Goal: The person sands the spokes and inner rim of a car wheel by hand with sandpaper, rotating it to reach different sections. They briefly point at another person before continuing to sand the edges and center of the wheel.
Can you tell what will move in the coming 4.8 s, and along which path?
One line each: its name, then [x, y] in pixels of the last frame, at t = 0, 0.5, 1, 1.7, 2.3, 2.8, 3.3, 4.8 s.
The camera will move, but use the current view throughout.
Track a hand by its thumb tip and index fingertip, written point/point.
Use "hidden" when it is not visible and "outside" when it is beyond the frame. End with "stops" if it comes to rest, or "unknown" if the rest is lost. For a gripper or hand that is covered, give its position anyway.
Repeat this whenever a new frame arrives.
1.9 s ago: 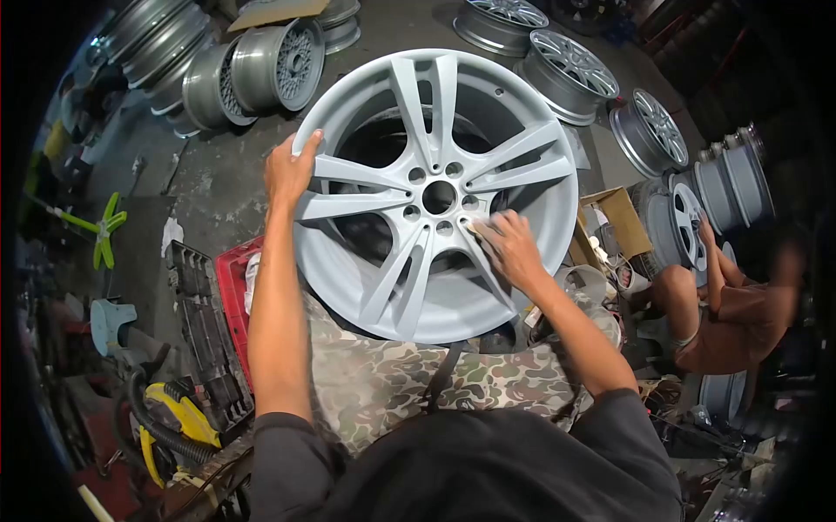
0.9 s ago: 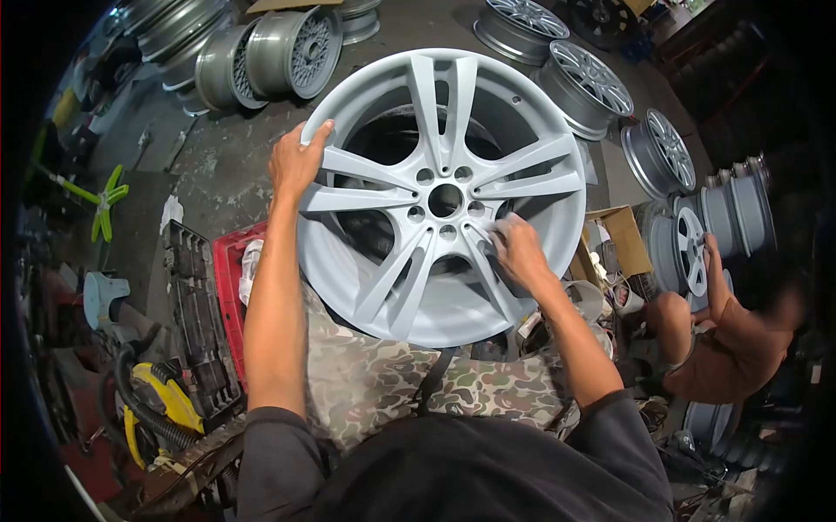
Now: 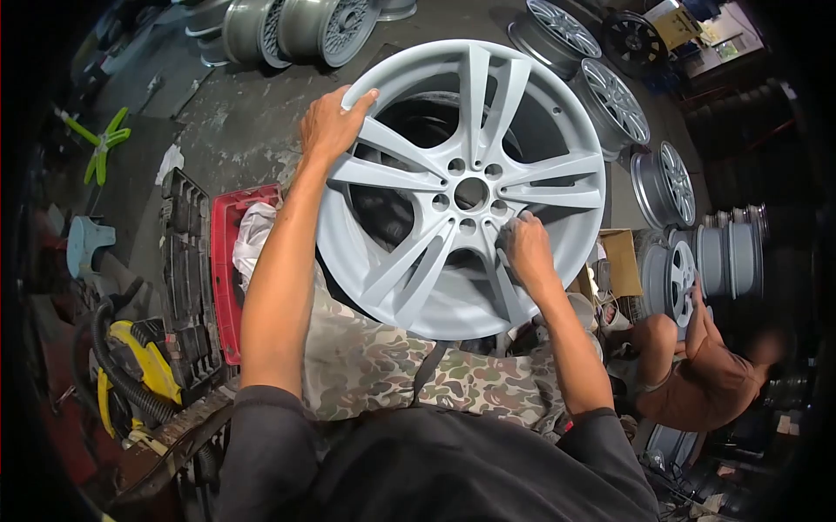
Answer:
light grey double-spoke alloy wheel: [468, 193] [466, 192] [466, 193] [477, 200] [488, 198] [503, 208] [504, 208] [484, 193]
small folded piece of sandpaper: [507, 227] [490, 210] [473, 218] [553, 255] [574, 257] [586, 250] [556, 254] [567, 200]
left hand: [373, 94]/[357, 97] [375, 90]/[361, 95] [378, 93]/[362, 95] [401, 90]/[385, 82] [443, 299]/[443, 251] [444, 274]/[403, 244] [465, 250]/[430, 237] [411, 167]/[399, 126]
right hand: [508, 232]/[509, 232] [493, 214]/[493, 212] [482, 242]/[486, 241] [552, 262]/[548, 252] [574, 262]/[573, 253] [587, 258]/[584, 247] [557, 255]/[554, 254] [567, 208]/[568, 195]

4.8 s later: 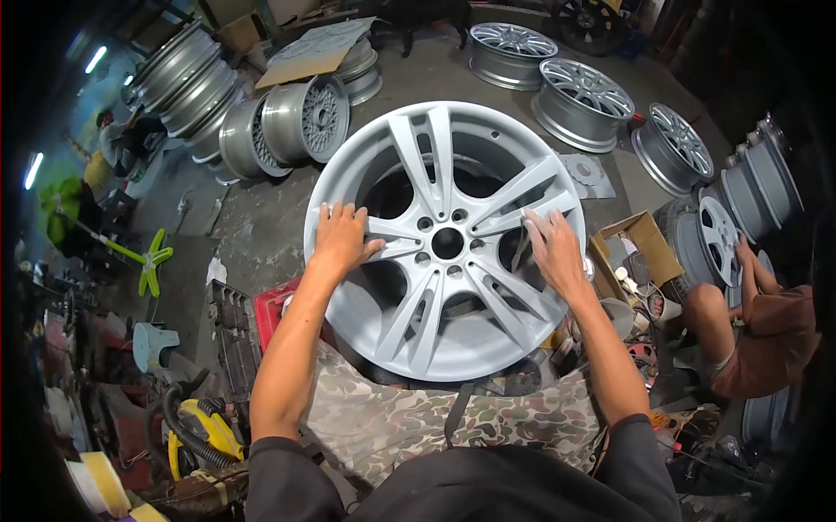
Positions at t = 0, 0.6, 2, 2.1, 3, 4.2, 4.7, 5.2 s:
small folded piece of sandpaper: [529, 218] [525, 210] [482, 250] [524, 244] [515, 277] [489, 258] [477, 254] [496, 257]
left hand: [381, 242]/[363, 210] [404, 251]/[387, 230] [354, 198]/[345, 197] [334, 199]/[325, 200] [316, 262]/[313, 281] [331, 176]/[324, 190] stops
right hand: [530, 226]/[529, 212] [513, 213]/[517, 226] [482, 250]/[493, 260] [523, 244]/[520, 248] [514, 272]/[511, 279] [506, 270]/[491, 256] [487, 263]/[473, 254] [505, 268]/[493, 258]

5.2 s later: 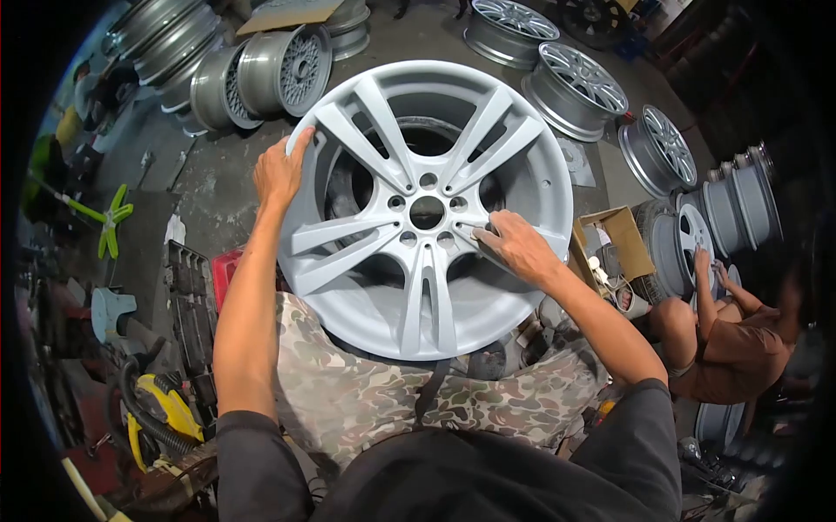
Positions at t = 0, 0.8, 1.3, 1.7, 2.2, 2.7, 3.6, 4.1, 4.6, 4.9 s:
small folded piece of sandpaper: [481, 232] [483, 230] [481, 232] [471, 229] [472, 229] [474, 234] [501, 221] [470, 236] [488, 235] [456, 229]
right hand: [489, 245]/[478, 233] [485, 241]/[483, 234] [487, 246]/[480, 239] [473, 238]/[472, 234] [473, 237]/[472, 231] [485, 245]/[478, 234] [503, 231]/[498, 219] [481, 243]/[474, 235] [496, 240]/[488, 226] [468, 239]/[461, 231]

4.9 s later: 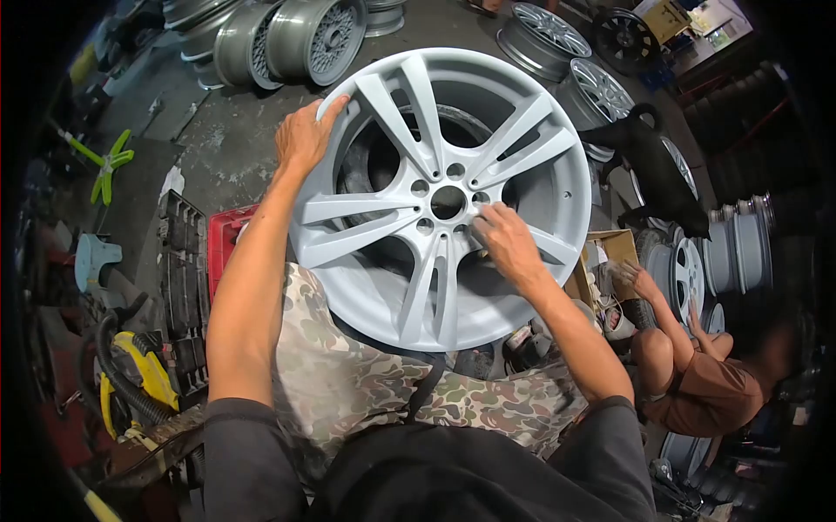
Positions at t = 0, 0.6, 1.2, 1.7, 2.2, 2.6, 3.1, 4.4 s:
small folded piece of sandpaper: [477, 223] [520, 233] [478, 214] [485, 245] [502, 249] [504, 255] [450, 261] [415, 264]
right hand: [488, 236]/[482, 227] [527, 243]/[520, 238] [484, 220]/[483, 217] [493, 259]/[490, 253] [515, 267]/[505, 250] [514, 275]/[499, 252] [460, 279]/[450, 261] [426, 284]/[425, 282]

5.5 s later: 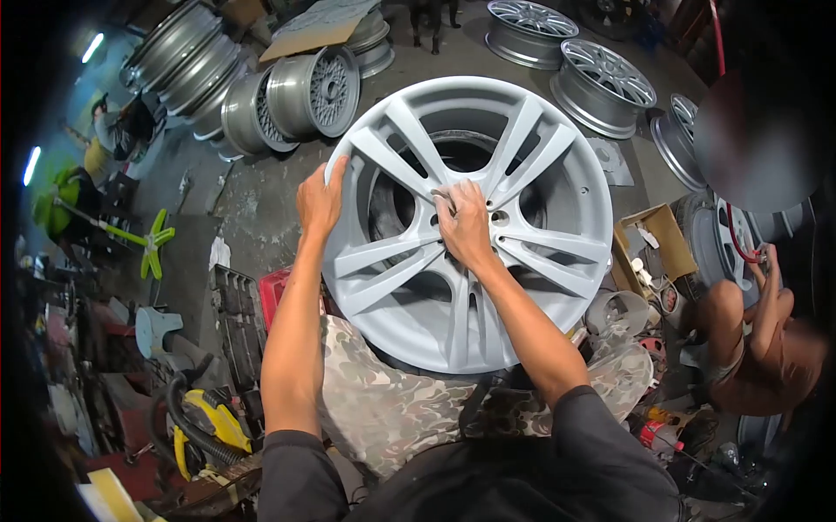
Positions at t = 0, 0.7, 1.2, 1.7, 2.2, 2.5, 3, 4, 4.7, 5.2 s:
small folded piece of sandpaper: [441, 197] [432, 188] [500, 193] [530, 210] [510, 174] [509, 184] [511, 174] [417, 257] [416, 259] [447, 252]
left hand: [342, 158]/[336, 169] [341, 159]/[333, 167] [341, 159]/[334, 166] [342, 162]/[334, 159] [418, 203]/[421, 181] [410, 203]/[409, 186] [393, 210]/[393, 202] [387, 259]/[383, 255] [372, 263]/[372, 259] [380, 262]/[380, 259]
right hand: [439, 200]/[441, 193] [431, 192]/[431, 184] [497, 205]/[498, 191] [530, 211]/[530, 203] [504, 188]/[509, 184] [513, 196]/[511, 190] [510, 184]/[517, 185] [410, 261]/[412, 259] [408, 259]/[411, 256] [456, 262]/[451, 246]

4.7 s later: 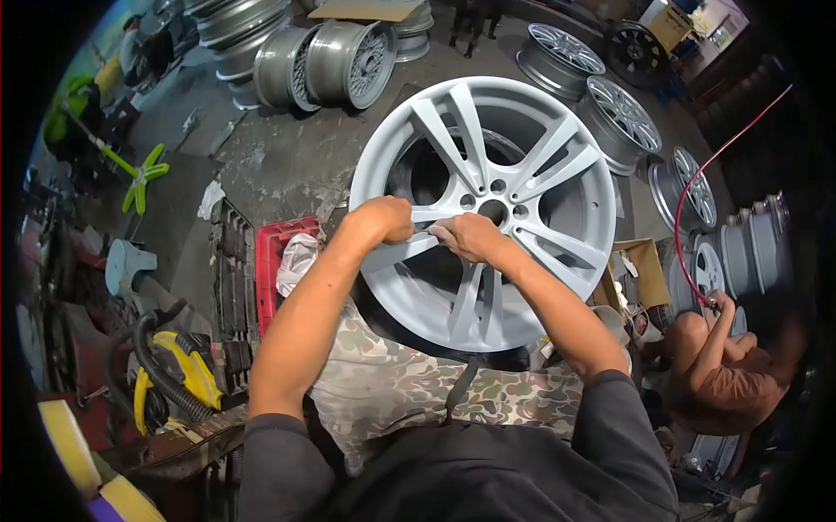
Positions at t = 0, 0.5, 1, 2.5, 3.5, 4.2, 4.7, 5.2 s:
light grey double-spoke alloy wheel: [490, 214] [491, 214] [492, 215] [488, 215] [487, 215] [500, 220] [507, 223] [500, 220]
small folded piece of sandpaper: [438, 232] [471, 231] [471, 254] [462, 264] [465, 267] [507, 319] [506, 330] [505, 292]
left hand: [399, 226]/[396, 224] [406, 227]/[402, 226] [424, 230]/[421, 223] [407, 224]/[403, 220] [402, 220]/[400, 214] [477, 267]/[474, 244] [489, 314]/[500, 297] [482, 303]/[498, 269]
right hand: [433, 231]/[432, 230] [478, 242]/[474, 227] [472, 270]/[472, 250] [481, 273]/[463, 260] [483, 283]/[466, 268] [510, 327]/[509, 313] [504, 340]/[504, 326] [503, 295]/[499, 300]

